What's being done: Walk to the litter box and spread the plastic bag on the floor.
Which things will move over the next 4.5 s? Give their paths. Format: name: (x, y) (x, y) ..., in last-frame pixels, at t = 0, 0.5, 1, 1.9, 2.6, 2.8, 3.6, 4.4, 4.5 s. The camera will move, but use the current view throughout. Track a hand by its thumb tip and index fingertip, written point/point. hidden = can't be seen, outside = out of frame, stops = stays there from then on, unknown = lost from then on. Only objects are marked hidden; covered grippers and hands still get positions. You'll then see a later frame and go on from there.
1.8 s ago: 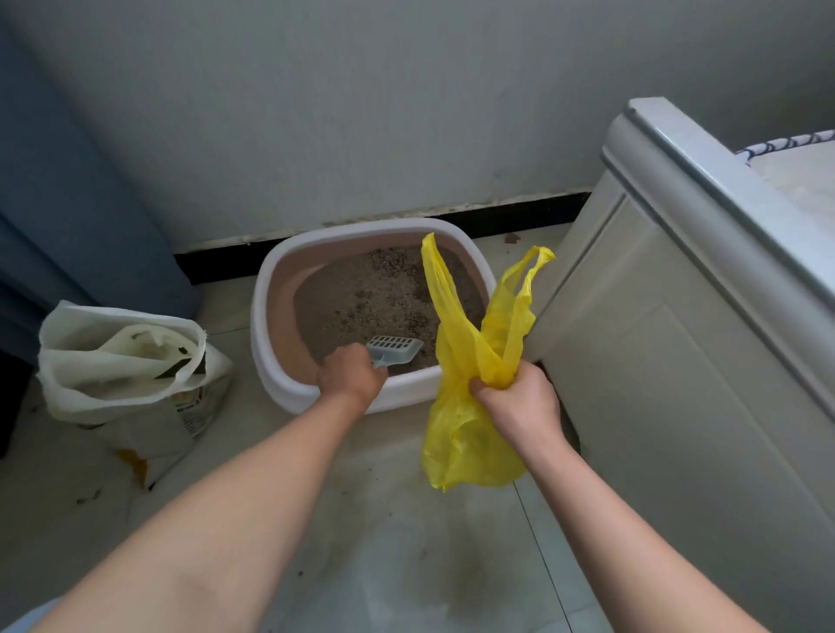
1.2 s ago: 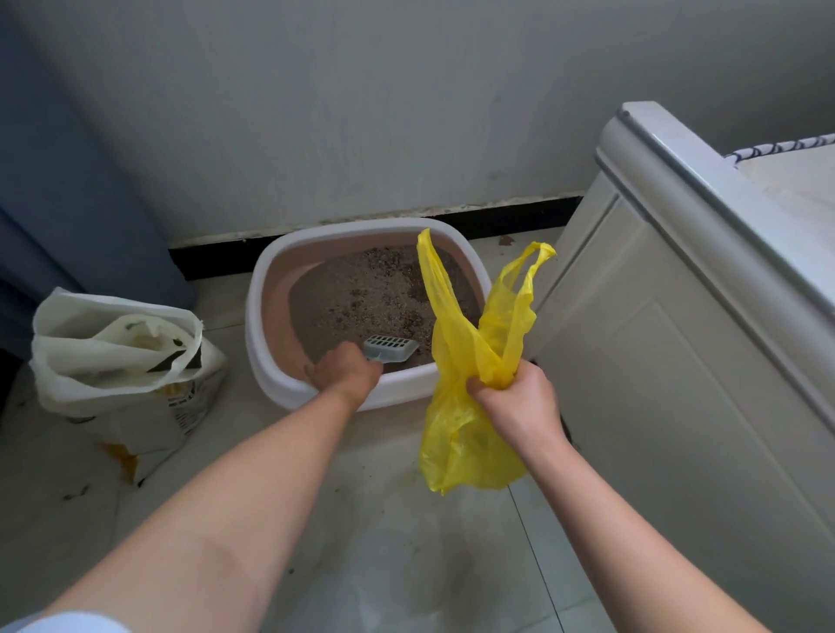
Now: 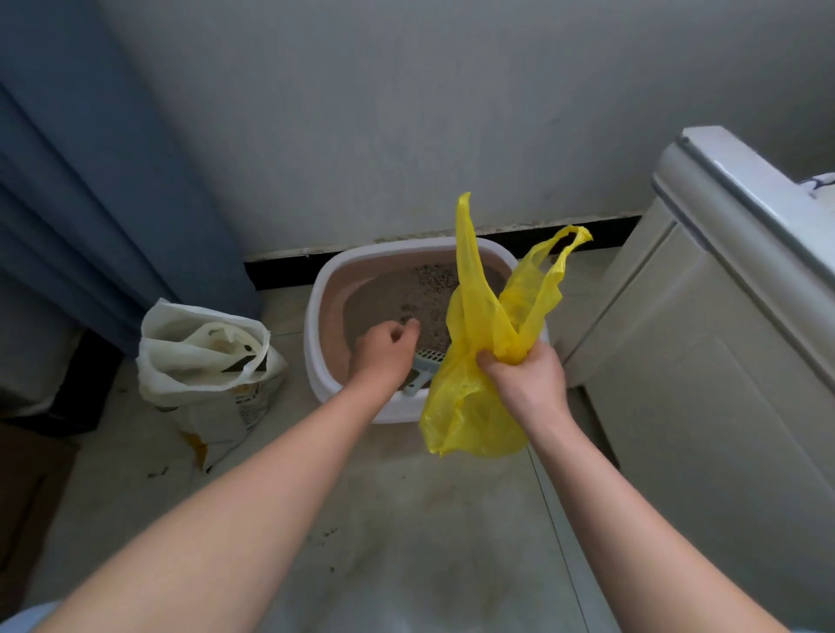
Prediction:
yellow plastic bag: (483, 365) (419, 367) (418, 368) (397, 359) (422, 356) (442, 378) (432, 399) (425, 372) (425, 375)
left hand: (414, 317)/(409, 353) (396, 301)/(407, 335) (368, 331)/(375, 329) (365, 360)/(380, 338) (344, 297)/(274, 237) (432, 351)/(385, 271) (352, 361)/(367, 356) (360, 341)/(377, 332) (364, 337)/(385, 335)
right hand: (483, 353)/(497, 353) (401, 371)/(421, 344) (423, 323)/(430, 339) (427, 347)/(453, 310) (462, 345)/(468, 359) (456, 347)/(465, 360) (472, 372)/(474, 368) (469, 337)/(475, 338) (475, 343)/(475, 333)

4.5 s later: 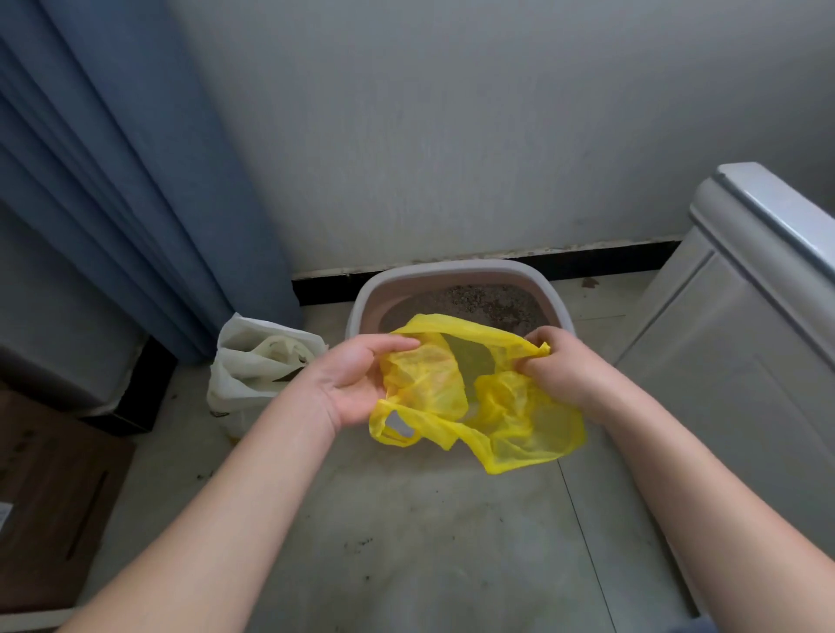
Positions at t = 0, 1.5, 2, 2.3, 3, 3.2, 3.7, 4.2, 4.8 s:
yellow plastic bag: (471, 390) (456, 387) (445, 459) (432, 505) (413, 476) (410, 475) (400, 478) (403, 493) (407, 486)
left hand: (418, 352)/(435, 351) (407, 363)/(417, 338) (407, 494)/(398, 413) (387, 534)/(386, 458) (381, 493)/(373, 441) (378, 497)/(377, 438) (374, 492)/(369, 448) (391, 502)/(387, 473) (395, 494)/(397, 468)
right hand: (518, 361)/(517, 352) (515, 378)/(492, 385) (492, 487)/(489, 408) (484, 524)/(476, 466) (455, 499)/(463, 456) (448, 500)/(458, 456) (437, 503)/(442, 455) (424, 492)/(423, 473) (435, 508)/(431, 456)

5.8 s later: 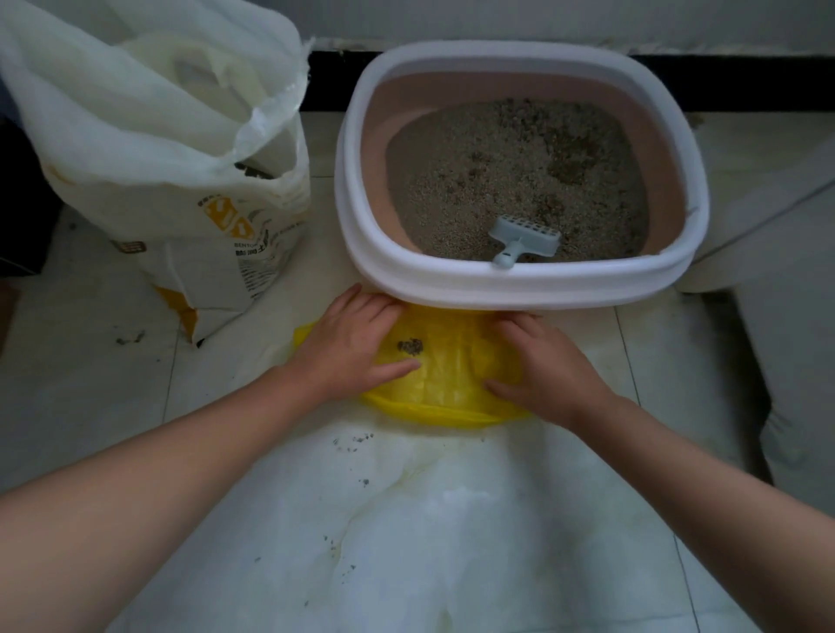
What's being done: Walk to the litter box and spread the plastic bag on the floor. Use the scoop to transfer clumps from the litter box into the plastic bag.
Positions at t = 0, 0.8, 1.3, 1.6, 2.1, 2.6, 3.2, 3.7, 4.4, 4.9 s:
light blue slotted litter scoop: (522, 239) (504, 250) (537, 211) (566, 218) (573, 247) (572, 240) (538, 205) (531, 193) (518, 156) (586, 217)
left hand: (417, 362)/(403, 306) (447, 271)/(421, 260) (446, 267)/(417, 258) (447, 268)/(419, 261) (447, 269)/(422, 261) (521, 276)/(488, 267) (521, 270)/(480, 266) stops
right hand: (483, 387)/(489, 327) (486, 273)/(503, 226) (559, 204)/(555, 201) (611, 187)/(603, 206) (632, 233)/(621, 243) (621, 237)/(622, 245) (573, 216)/(572, 226) (562, 207)/(551, 211) (561, 189)/(548, 203) (627, 237)/(634, 240)

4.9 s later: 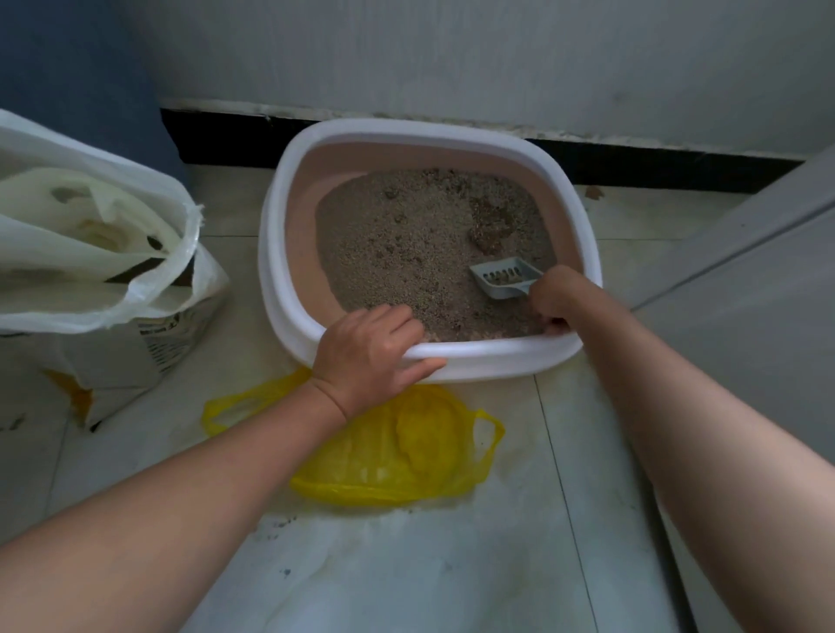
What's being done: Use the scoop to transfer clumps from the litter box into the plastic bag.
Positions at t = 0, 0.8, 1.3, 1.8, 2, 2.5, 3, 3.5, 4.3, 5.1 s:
yellow plastic bag: (389, 448) (389, 448) (389, 448) (389, 448) (389, 448) (373, 452) (368, 448) (371, 452) (390, 449) (390, 449)
light blue slotted litter scoop: (508, 278) (488, 207) (484, 202) (473, 252) (469, 284) (404, 434) (398, 446) (391, 438) (413, 444) (528, 298)
left hand: (440, 350)/(403, 344) (439, 348)/(403, 343) (437, 353)/(402, 345) (436, 358)/(402, 350) (403, 361)/(392, 340) (301, 433)/(275, 390) (269, 426)/(254, 428) (284, 428)/(274, 425) (303, 386)/(287, 373) (427, 362)/(402, 351)
right hand: (539, 308)/(545, 309) (517, 254)/(504, 255) (523, 254)/(511, 271) (530, 298)/(522, 320) (529, 336)/(518, 362) (476, 451)/(478, 481) (449, 473)/(469, 483) (457, 454)/(454, 459) (495, 460)/(487, 466) (580, 345)/(561, 355)

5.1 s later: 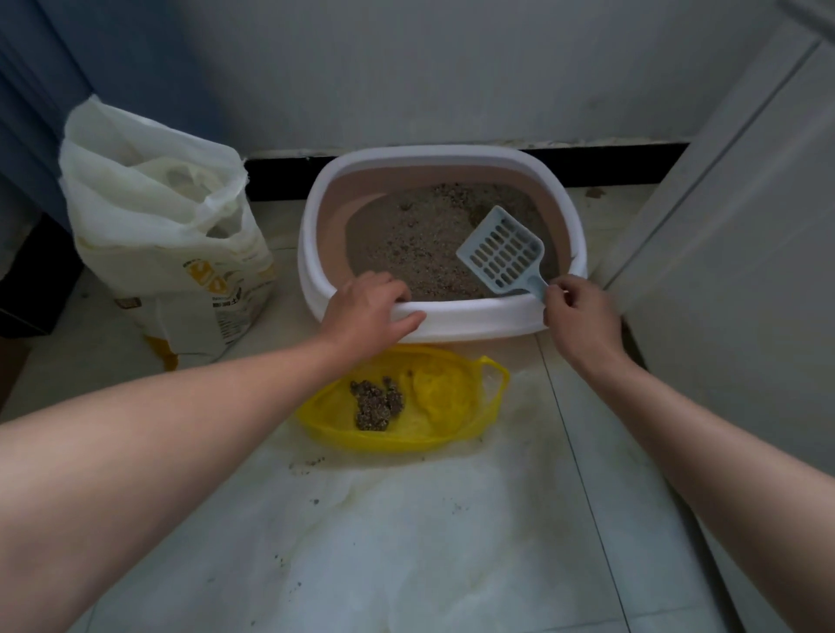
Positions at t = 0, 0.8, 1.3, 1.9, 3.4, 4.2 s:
yellow plastic bag: (402, 398) (402, 398) (402, 398) (402, 398) (396, 395) (377, 398)
light blue slotted litter scoop: (505, 255) (493, 237) (481, 216) (491, 185) (459, 406) (416, 399)
left hand: (423, 311)/(404, 307) (455, 306)/(416, 298) (457, 306)/(421, 295) (456, 305)/(419, 295) (336, 391)/(318, 356) (298, 400)/(278, 398)
right hand: (554, 288)/(541, 302) (517, 257)/(522, 255) (487, 234)/(491, 242) (503, 202)/(509, 224) (501, 418)/(543, 426) (447, 395)/(484, 415)

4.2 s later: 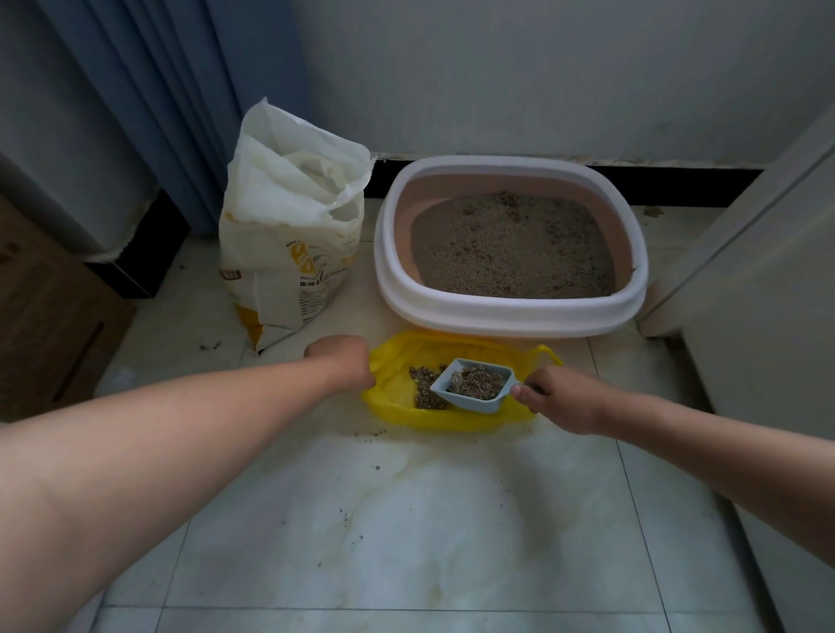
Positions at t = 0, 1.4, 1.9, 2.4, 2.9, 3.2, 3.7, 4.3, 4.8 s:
yellow plastic bag: (437, 382) (458, 384) stops
light blue slotted litter scoop: (478, 385) (476, 352) (535, 281) (522, 248) (516, 222) (505, 217) (510, 209) (491, 238) (466, 217)
left hand: (369, 375)/(354, 371) (409, 332)/(407, 319) (458, 302)/(443, 293) (477, 304)/(442, 293) (488, 308)/(451, 294) stops
right hand: (509, 384)/(540, 406) (511, 357)/(541, 376) (571, 299)/(576, 318) (550, 250)/(560, 258) (542, 226)/(547, 229) (510, 229)/(512, 235) (521, 220)/(520, 229) (515, 245)/(518, 248) (476, 224)/(475, 231)

